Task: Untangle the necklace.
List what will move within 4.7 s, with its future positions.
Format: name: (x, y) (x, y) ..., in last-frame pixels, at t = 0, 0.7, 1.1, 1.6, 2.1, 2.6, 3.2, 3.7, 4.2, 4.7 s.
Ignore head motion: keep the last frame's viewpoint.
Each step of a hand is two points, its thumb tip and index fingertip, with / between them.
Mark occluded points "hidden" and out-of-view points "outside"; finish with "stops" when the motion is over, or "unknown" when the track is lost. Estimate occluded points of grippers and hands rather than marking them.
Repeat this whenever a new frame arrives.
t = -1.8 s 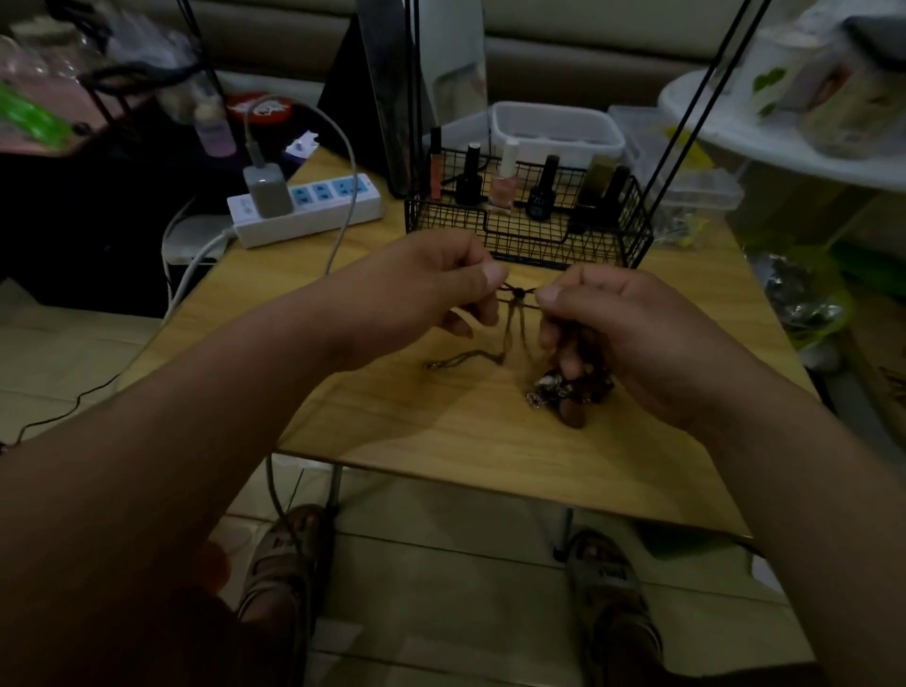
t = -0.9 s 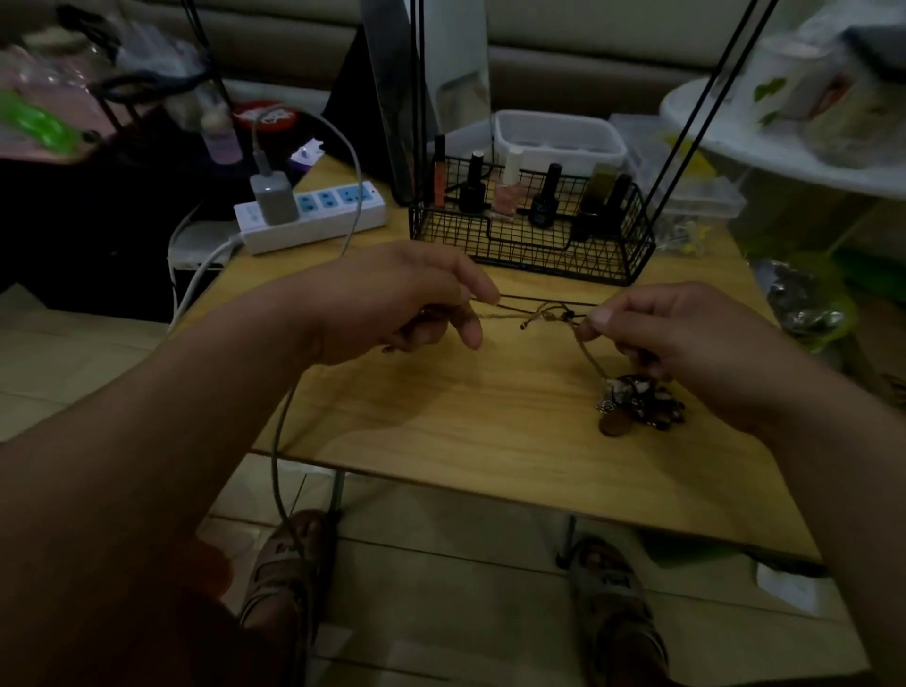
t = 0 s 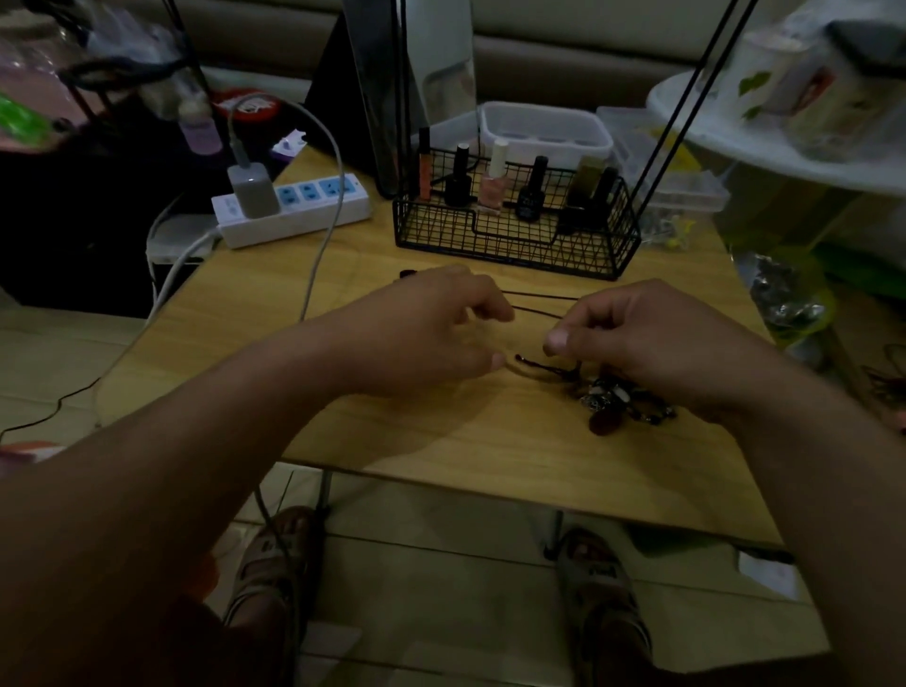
tangled bunch of necklaces: (602, 392) (582, 373) (571, 378) (543, 363) (566, 363) (545, 368) (529, 367) (529, 367) (532, 376) (535, 379)
left hand: (504, 359)/(514, 318) (526, 335)/(523, 338) (513, 322)/(510, 327) (498, 303)/(502, 308) (499, 295)/(505, 306) (485, 314)/(507, 300) (494, 281)/(490, 292) (492, 299)/(491, 281) (496, 326)/(496, 325) (498, 326)/(497, 332)
right hand: (542, 336)/(548, 350) (578, 286)/(551, 315) (516, 346)/(525, 339) (563, 288)/(539, 312) (571, 296)/(547, 305) (529, 334)/(521, 324) (511, 320)/(509, 331) (522, 299)/(514, 318) (512, 324)/(514, 338) (516, 322)/(512, 342)

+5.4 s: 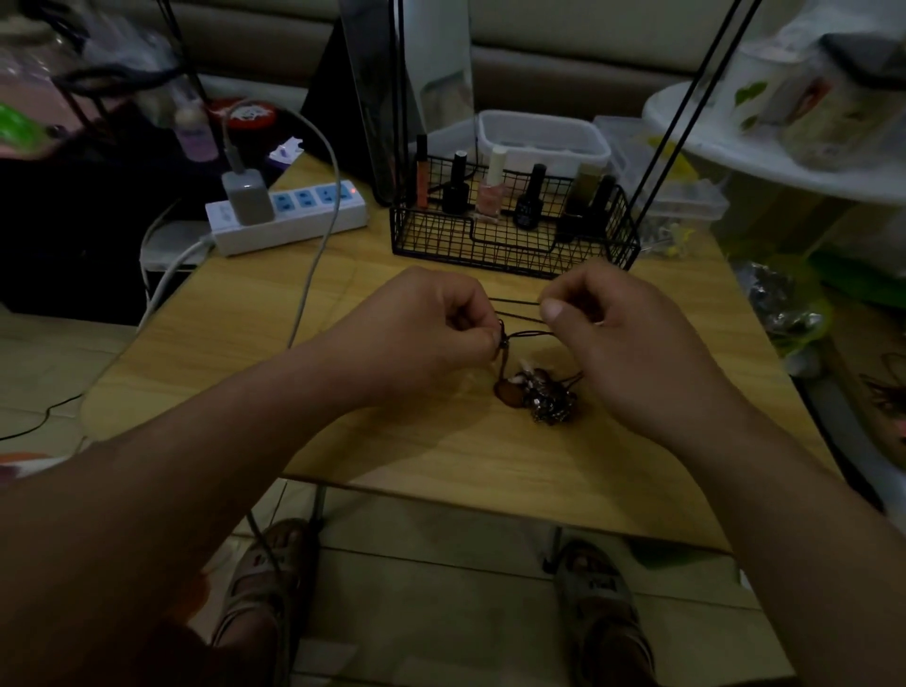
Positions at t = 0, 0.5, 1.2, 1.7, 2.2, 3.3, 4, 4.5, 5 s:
tangled bunch of necklaces: (535, 385) (526, 387) stops
left hand: (493, 340)/(495, 342) (500, 339)/(500, 342) (493, 330)/(494, 330) (496, 338)/(496, 343) (497, 338)/(492, 343) (495, 345)/(493, 344) (486, 321)/(484, 329) (480, 319)/(480, 326) (482, 315)/(486, 322)
right hand: (547, 300)/(539, 307) (505, 339)/(504, 345) (517, 327)/(506, 331) (511, 335)/(505, 347) (504, 341)/(507, 342) (506, 341)/(503, 350) (507, 315)/(504, 329) (503, 312)/(498, 330) (519, 314)/(507, 325)

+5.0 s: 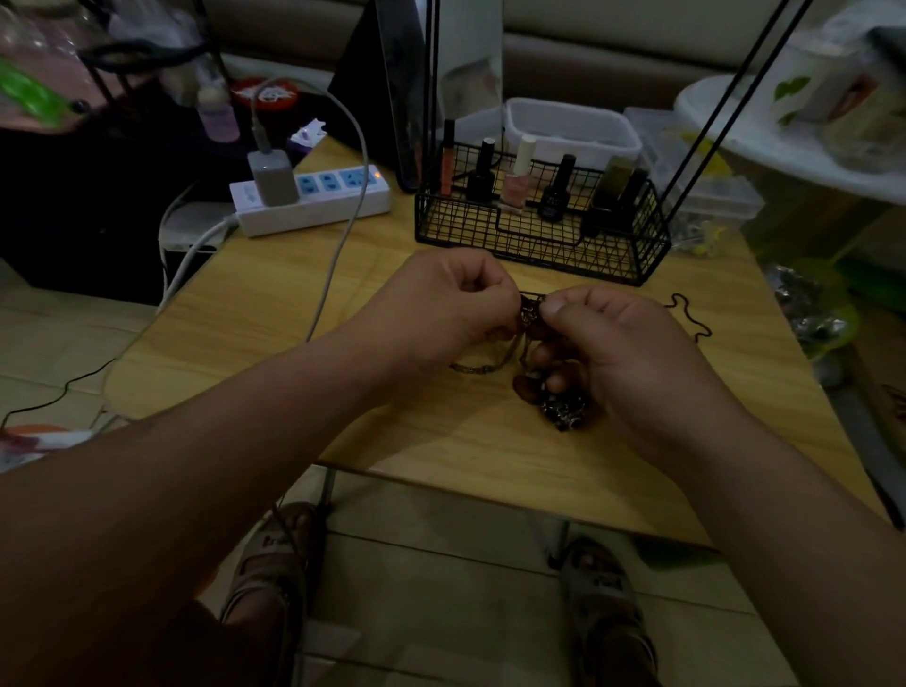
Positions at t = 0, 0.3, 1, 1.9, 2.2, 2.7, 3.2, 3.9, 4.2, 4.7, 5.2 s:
tangled bunch of necklaces: (545, 382) (546, 386) (541, 387) (500, 376) (492, 377) (530, 384) (571, 380) (570, 376) (565, 379) (580, 366) (544, 369)
left hand: (508, 306)/(512, 314) (515, 311)/(512, 321) (505, 308)/(509, 315) (505, 322)/(516, 323) (505, 312)/(517, 306) (500, 314)/(520, 314) (501, 335)/(524, 288) (516, 344)/(528, 345) (515, 342)/(527, 328) (523, 340)/(520, 349) (514, 322)/(490, 356)
right hand: (547, 308)/(534, 318) (533, 323)/(524, 295) (530, 325)/(530, 333) (538, 289)/(541, 304) (528, 339)/(507, 312) (552, 310)/(536, 301) (559, 328)/(551, 322) (604, 278)/(584, 314) (607, 297)/(585, 308) (649, 293)/(644, 294) (613, 265)/(618, 295)

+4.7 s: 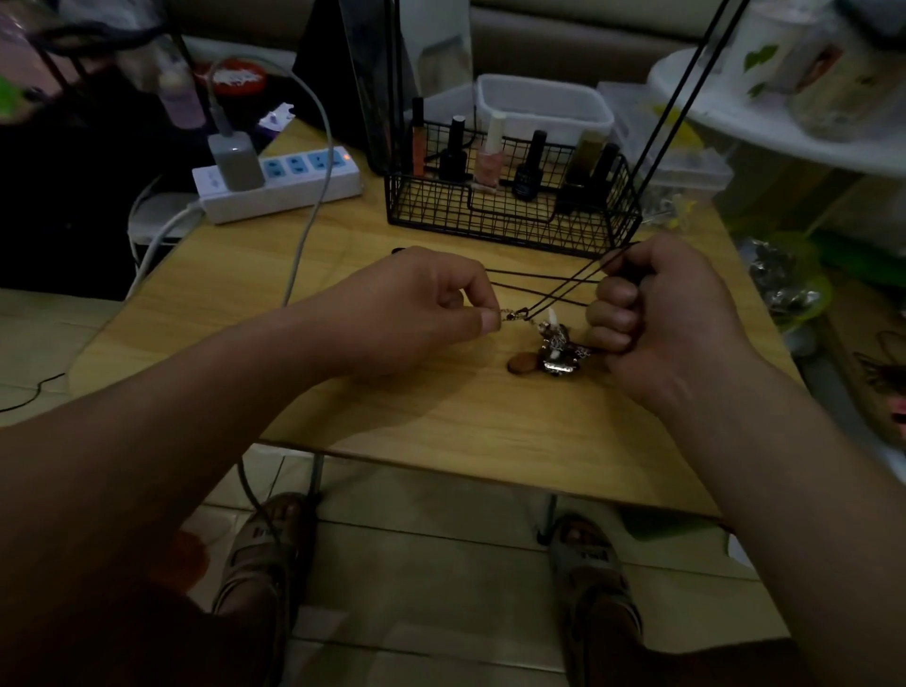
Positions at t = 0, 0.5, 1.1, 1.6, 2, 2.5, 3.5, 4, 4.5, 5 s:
tangled bunch of necklaces: (552, 341) (516, 345) (542, 333) (520, 333) (514, 334) (497, 327) (498, 340) (498, 340) (455, 324) (467, 337)
left hand: (494, 317)/(492, 326) (485, 300)/(463, 334) (490, 309)/(477, 309) (492, 283)/(485, 294) (462, 286)/(477, 282) (461, 266)/(489, 235) (487, 268)/(500, 231) (467, 307)/(469, 301) (461, 244)/(459, 257) (439, 216)/(466, 199)
right hand: (618, 266)/(613, 267) (581, 239)/(586, 268) (569, 272)/(525, 255) (564, 240)/(539, 269) (570, 222)/(560, 237) (557, 238)/(509, 224) (481, 279)/(476, 297) (483, 292)/(489, 307) (466, 335)/(469, 336) (476, 379)/(469, 377)

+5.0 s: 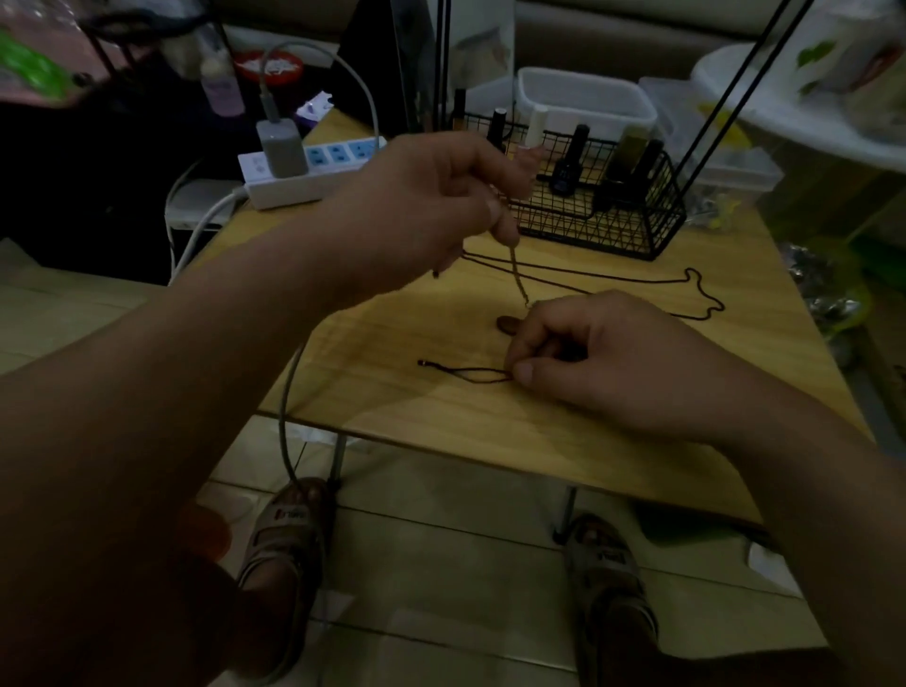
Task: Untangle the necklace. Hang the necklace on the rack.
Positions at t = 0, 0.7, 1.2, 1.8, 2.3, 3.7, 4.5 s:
tangled bunch of necklaces: (510, 329) (582, 339) (624, 347) (606, 346) (591, 351) (570, 346) (557, 312)
left hand: (488, 207)/(515, 190) (529, 312)/(533, 260) (489, 149)/(460, 174) (439, 105)/(451, 141) (571, 343)/(578, 286) (546, 338)/(549, 347) (517, 232)/(514, 255)
right hand: (516, 371)/(510, 369) (656, 200)/(638, 182) (630, 225)/(594, 261) (595, 342)/(573, 329) (573, 338)/(568, 299) (594, 286)/(582, 295) (602, 350)/(621, 361)

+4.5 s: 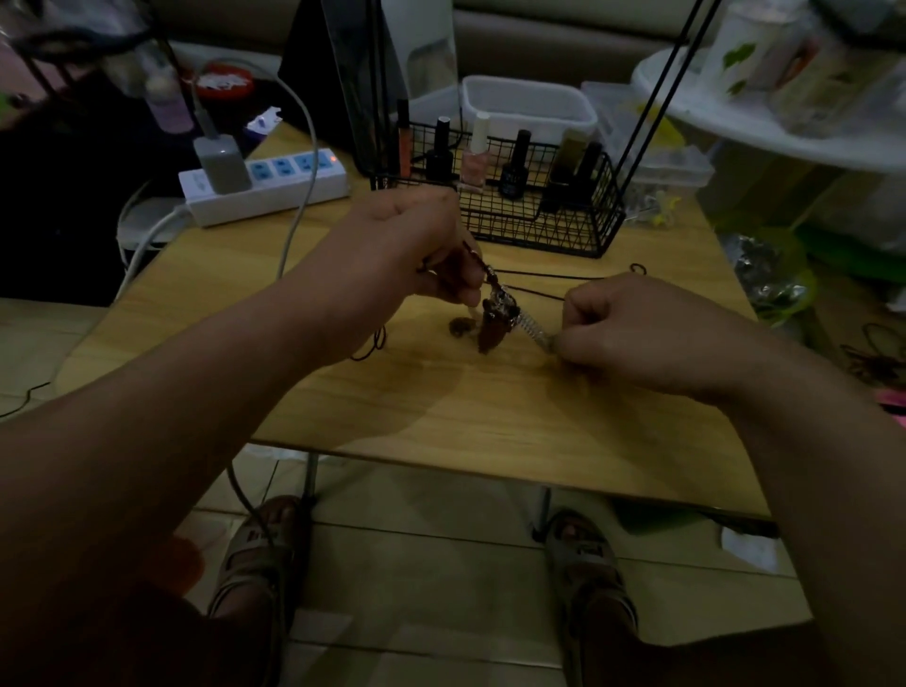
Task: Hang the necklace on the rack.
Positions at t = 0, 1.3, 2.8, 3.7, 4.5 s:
tangled bunch of necklaces: (497, 313) (514, 328) (494, 313) (476, 285) (482, 299)
left hand: (449, 237)/(446, 260) (455, 254)/(451, 284) (503, 305)/(504, 296) (450, 237)/(463, 281) (443, 250)/(440, 270)
right hand: (546, 347)/(565, 357) (529, 303)/(517, 311) (538, 247)/(533, 260) (552, 250)/(543, 251) (601, 275)/(588, 262)

